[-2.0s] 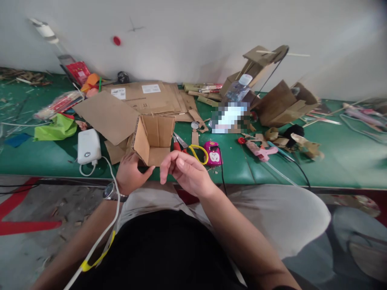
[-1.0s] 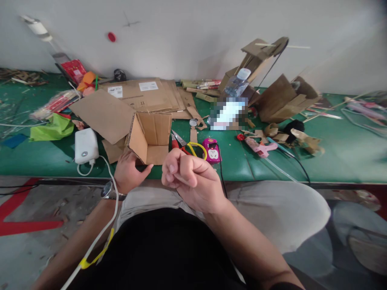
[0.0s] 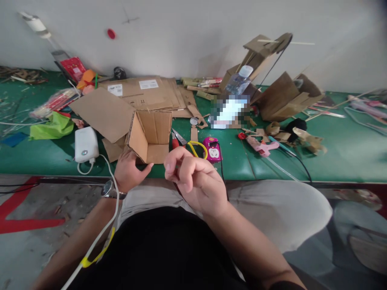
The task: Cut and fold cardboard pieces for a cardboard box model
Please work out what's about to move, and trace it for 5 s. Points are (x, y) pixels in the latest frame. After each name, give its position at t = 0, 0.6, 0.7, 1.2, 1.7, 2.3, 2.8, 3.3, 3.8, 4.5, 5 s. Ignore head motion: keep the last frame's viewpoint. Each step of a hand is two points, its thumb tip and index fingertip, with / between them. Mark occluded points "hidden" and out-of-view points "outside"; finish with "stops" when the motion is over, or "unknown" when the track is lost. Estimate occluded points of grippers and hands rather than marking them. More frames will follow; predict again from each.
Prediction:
right hand: (179, 175)/(189, 193) (178, 173)/(195, 180) (184, 172)/(194, 183) (182, 167)/(199, 181) (181, 167)/(199, 180) (185, 171)/(192, 182) (181, 169)/(196, 179) (188, 171)/(194, 182) (180, 173)/(181, 182) (165, 166)/(158, 158) (166, 165)/(169, 165)

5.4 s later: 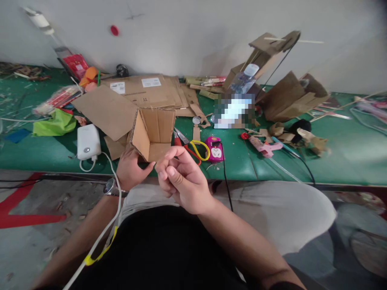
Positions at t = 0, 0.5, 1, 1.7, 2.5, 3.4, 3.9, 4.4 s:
left hand: (152, 161)/(145, 158) (152, 160)/(145, 158) (152, 160)/(144, 157) (151, 160)/(144, 158) (143, 164)/(142, 163) (161, 170)/(166, 180) (160, 170)/(160, 181) (147, 173)/(156, 174)
right hand: (166, 167)/(168, 160) (166, 163)/(169, 163) (169, 167)/(170, 160) (178, 159)/(178, 166) (177, 158)/(171, 169) (165, 163)/(169, 170) (166, 161)/(169, 170) (176, 145)/(171, 154)

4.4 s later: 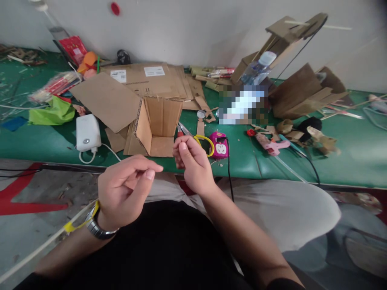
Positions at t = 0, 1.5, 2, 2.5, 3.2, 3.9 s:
left hand: (150, 168)/(160, 169) (151, 155)/(151, 149) (156, 150)/(153, 142) (158, 154)/(152, 143) (159, 152)/(153, 142) (161, 150)/(154, 139)
right hand: (182, 139)/(175, 149) (164, 154)/(156, 152) (166, 156)/(157, 152) (169, 156)/(158, 152) (167, 158)/(160, 143) (167, 159)/(160, 145)

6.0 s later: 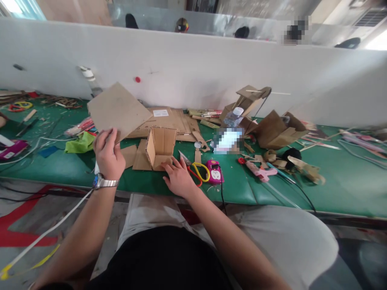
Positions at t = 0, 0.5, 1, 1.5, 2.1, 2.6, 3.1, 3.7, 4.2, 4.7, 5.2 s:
large flat cardboard sheet: (118, 112) (119, 129) (117, 123) stops
small square cardboard piece: (129, 156) (129, 156) (130, 155) (118, 147) (163, 182) (173, 167) (162, 155) (154, 153) stops
left hand: (119, 143)/(116, 127) (128, 152)/(128, 146) (131, 153)/(126, 145) (109, 142)/(108, 132) (148, 177)/(147, 173) (161, 171)/(161, 168) (157, 170)/(152, 157) (153, 169)/(154, 167) (153, 169)/(154, 165) (154, 169)/(154, 165) (157, 165)/(153, 164)
right hand: (166, 177)/(162, 164) (164, 177)/(160, 166) (164, 177)/(160, 166) (164, 177)/(160, 166) (170, 174)/(161, 164) (170, 182)/(174, 151) (159, 167)/(162, 145) (153, 168)/(156, 154) (155, 167)/(153, 154) (153, 166)/(152, 156) (160, 166)/(151, 157)

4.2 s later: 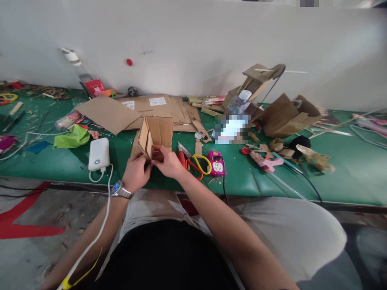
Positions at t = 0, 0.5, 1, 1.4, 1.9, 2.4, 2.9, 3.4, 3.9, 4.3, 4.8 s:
right hand: (153, 161)/(150, 147) (151, 159)/(149, 149) (158, 159)/(148, 150) (160, 157)/(153, 148) (166, 167)/(161, 162) (164, 164)/(157, 160) stops

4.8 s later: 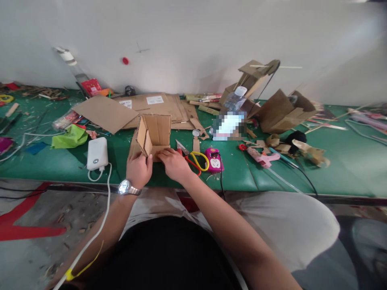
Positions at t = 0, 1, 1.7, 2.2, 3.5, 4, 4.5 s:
three-sided cardboard box model: (154, 138) (154, 137) (158, 138) (162, 139) (157, 139) stops
small square cardboard piece: (148, 144) (149, 146) (153, 146) (160, 148) (193, 158) (192, 157) (174, 182)
left hand: (150, 156)/(149, 158) (149, 162)/(149, 160) (153, 163)/(151, 157) (155, 165)/(153, 159) (158, 162)/(155, 159) (156, 162)/(155, 164) (175, 194)/(167, 165)
right hand: (164, 161)/(155, 158) (167, 161)/(161, 157) (165, 163)/(161, 154) (166, 161)/(162, 149) (208, 163)/(208, 157) (207, 163)/(207, 157) (188, 176)/(182, 174)

